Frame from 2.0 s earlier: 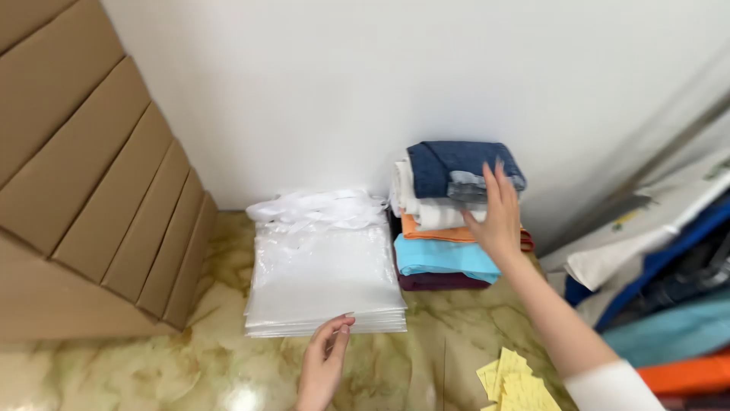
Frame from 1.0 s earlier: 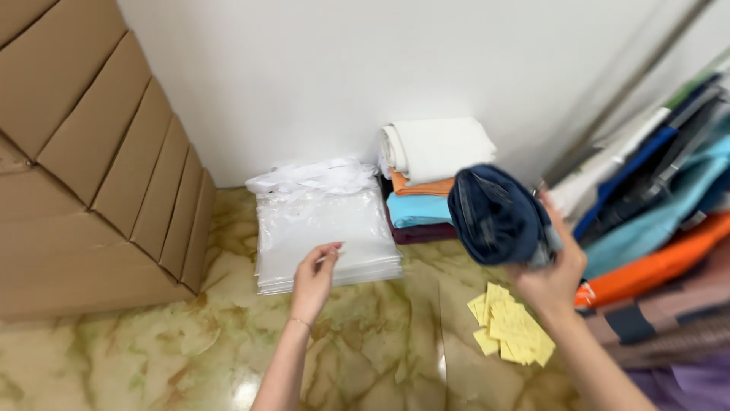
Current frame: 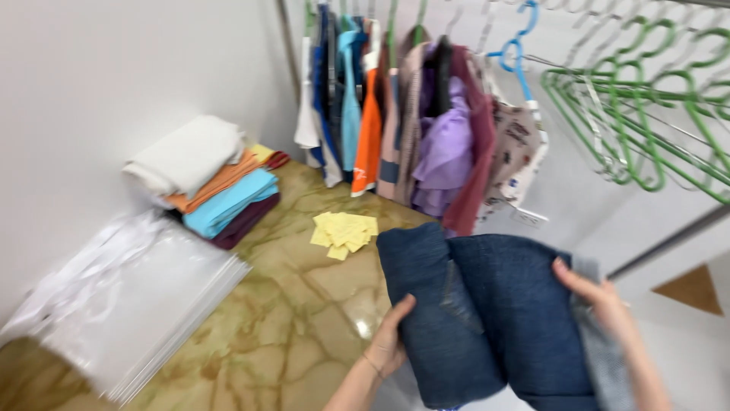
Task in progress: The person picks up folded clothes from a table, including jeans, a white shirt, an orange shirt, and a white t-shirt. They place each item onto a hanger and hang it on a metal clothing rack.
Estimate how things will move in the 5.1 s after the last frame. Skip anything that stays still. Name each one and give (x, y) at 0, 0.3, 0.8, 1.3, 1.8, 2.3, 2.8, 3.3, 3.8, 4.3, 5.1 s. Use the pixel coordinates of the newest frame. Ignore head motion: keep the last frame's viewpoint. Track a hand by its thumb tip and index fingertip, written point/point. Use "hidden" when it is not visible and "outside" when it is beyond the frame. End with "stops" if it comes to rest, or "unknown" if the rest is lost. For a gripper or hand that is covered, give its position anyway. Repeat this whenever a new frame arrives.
blue denim jeans: (496, 317) (578, 312) (626, 343) (551, 374) (519, 330) (587, 324) (542, 289) (502, 270) (490, 298) (490, 295) (479, 302)
silver wire hanger: (582, 114) (582, 114) (582, 114) (582, 114) (582, 114) (582, 114) (582, 114) (558, 81) (635, 251) (619, 340) (581, 312)
left hand: (412, 297)/(428, 296) (426, 302)/(451, 308) (452, 297)/(470, 301) (470, 304)/(480, 305) (473, 281)/(472, 280) (595, 365)/(561, 317) (527, 250)/(517, 257) (497, 243)/(486, 231) (487, 243)/(479, 243) (483, 240)/(484, 219) (471, 250)/(468, 223)
right hand: (558, 264)/(550, 262) (668, 222)/(644, 229) outside (569, 323)/(524, 287) (550, 343)/(551, 322) (602, 290)/(602, 300) (568, 135)/(583, 138) (553, 114)/(553, 127) (676, 307)/(662, 306) (690, 408)/(662, 408) (640, 368)/(616, 362)

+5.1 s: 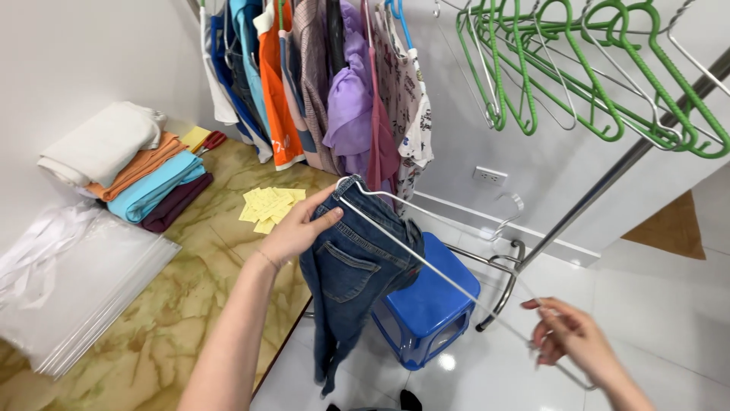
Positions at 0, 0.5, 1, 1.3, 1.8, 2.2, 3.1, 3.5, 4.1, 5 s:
blue denim jeans: (354, 260) (354, 280) (328, 309) (288, 344) (256, 381) (206, 379) (150, 392) (197, 382) (220, 381) (215, 343)
silver wire hanger: (479, 263) (445, 255) (404, 265) (365, 256) (259, 283) (183, 302) (38, 335) (82, 335) (102, 352) (131, 300)
left hand: (343, 211)/(350, 184) (341, 243)/(344, 241) (320, 262)/(279, 278) (259, 294)/(245, 302) (164, 354)/(149, 370) (52, 394)/outside outside (48, 408)/outside outside (129, 346)/(133, 370)
right hand: (541, 312)/(524, 309) (516, 291)/(500, 286) (483, 274)/(469, 279) (414, 243)/(398, 244) (315, 286)/(319, 283) (310, 241)/(297, 246) (273, 247)/(273, 249) (281, 225)/(283, 229) (266, 231)/(276, 235) (261, 222)/(258, 232)

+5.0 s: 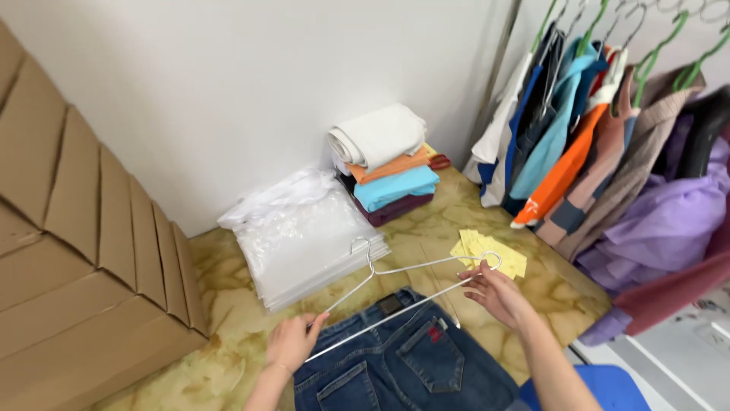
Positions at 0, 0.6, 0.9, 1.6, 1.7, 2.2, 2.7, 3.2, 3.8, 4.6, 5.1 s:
blue denim jeans: (394, 360) (389, 372) (392, 369) (395, 380) (394, 382) (392, 374) (395, 398) (397, 399) (405, 392) (406, 401) (405, 398)
silver wire hanger: (380, 291) (381, 289) (374, 299) (389, 302) (387, 302) (363, 306) (346, 330) (352, 327) (357, 328) (343, 335) (338, 336)
left hand: (327, 315)/(317, 336) (323, 321)/(320, 333) (317, 331)/(301, 354) (330, 328)/(314, 350) (329, 328)/(313, 351) (310, 340)/(303, 363) (278, 366)/(264, 384) (282, 355)/(268, 370) (297, 383)/(280, 405) (455, 314)/(425, 292) (451, 302)/(433, 320)
right hand: (481, 267)/(470, 274) (412, 294)/(421, 286) (418, 296)/(428, 299) (415, 298)/(427, 287) (414, 297)/(420, 292) (418, 294)/(420, 291) (498, 284)/(484, 308) (500, 289)/(488, 301) (457, 272)/(467, 277) (454, 292)/(448, 296) (461, 306)/(461, 307)

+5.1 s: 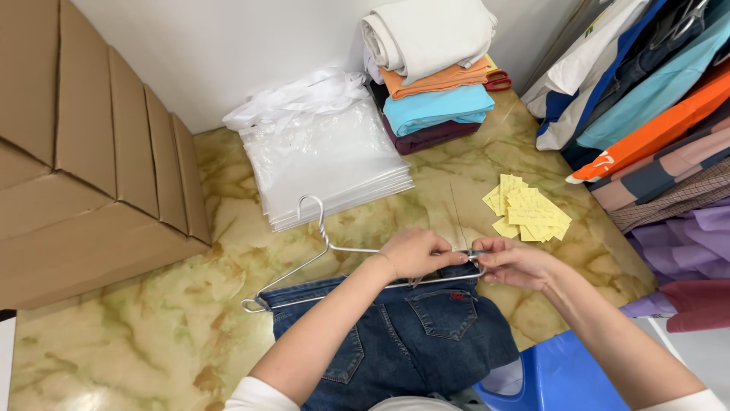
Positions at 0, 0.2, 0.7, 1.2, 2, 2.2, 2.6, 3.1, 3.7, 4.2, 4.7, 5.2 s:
blue denim jeans: (394, 337) (394, 339) (393, 336) (384, 340) (396, 361) (396, 361) (494, 409) outside outside outside outside outside
silver wire hanger: (336, 266) (329, 275) (324, 280) (323, 281) (352, 293) (361, 287) (557, 371) outside outside outside outside outside
left hand: (466, 257)/(440, 270) (458, 263)/(443, 272) (437, 244)/(425, 255) (431, 235)/(423, 251) (431, 294)/(438, 282) (390, 341)/(397, 334) (430, 322)/(379, 276) (640, 385)/(641, 371) outside outside outside outside
right hand: (475, 259)/(475, 259) (461, 260)/(474, 262) (444, 238)/(452, 245) (441, 253)/(438, 246) (369, 274)/(378, 287) (389, 285)/(386, 286) (615, 400)/(586, 389) outside outside outside outside outside

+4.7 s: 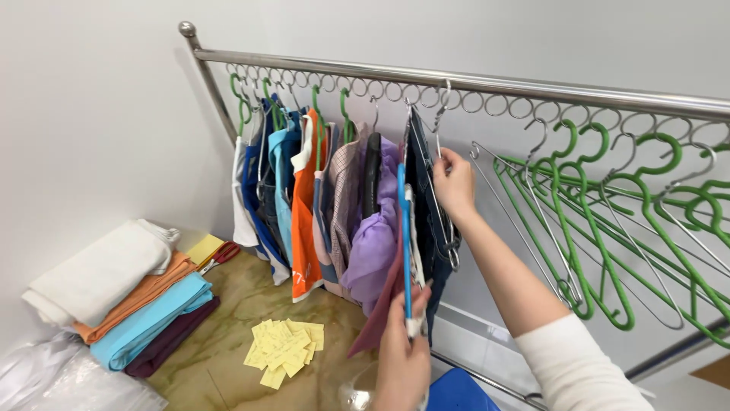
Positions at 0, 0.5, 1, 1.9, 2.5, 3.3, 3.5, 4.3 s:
blue denim jeans: (431, 217) (437, 240) stops
silver wire hanger: (437, 171) (432, 185) stops
white printed shirt: (415, 280) (462, 345) outside (478, 238) (464, 273) stops
blue plastic hanger: (404, 240) (468, 322) (635, 398) (469, 125) (448, 158) stops
left hand: (418, 342)/(420, 288) (514, 407)/(515, 399) outside (468, 231)/(460, 226) (315, 350)/(325, 337) outside outside outside
right hand: (438, 160)/(435, 152) (468, 212)/(456, 198) outside (467, 150)/(462, 165) (465, 265)/(459, 265) (256, 400)/(253, 405) (236, 370)/(232, 376) (190, 278)/(196, 286)

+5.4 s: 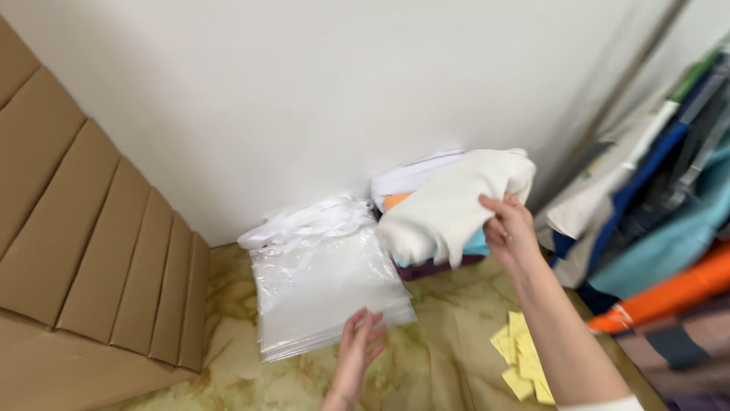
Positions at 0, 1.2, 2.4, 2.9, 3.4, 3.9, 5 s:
off-white pants: (456, 205) outside hidden hidden hidden hidden outside
left hand: (365, 318)/(368, 312) outside outside unknown

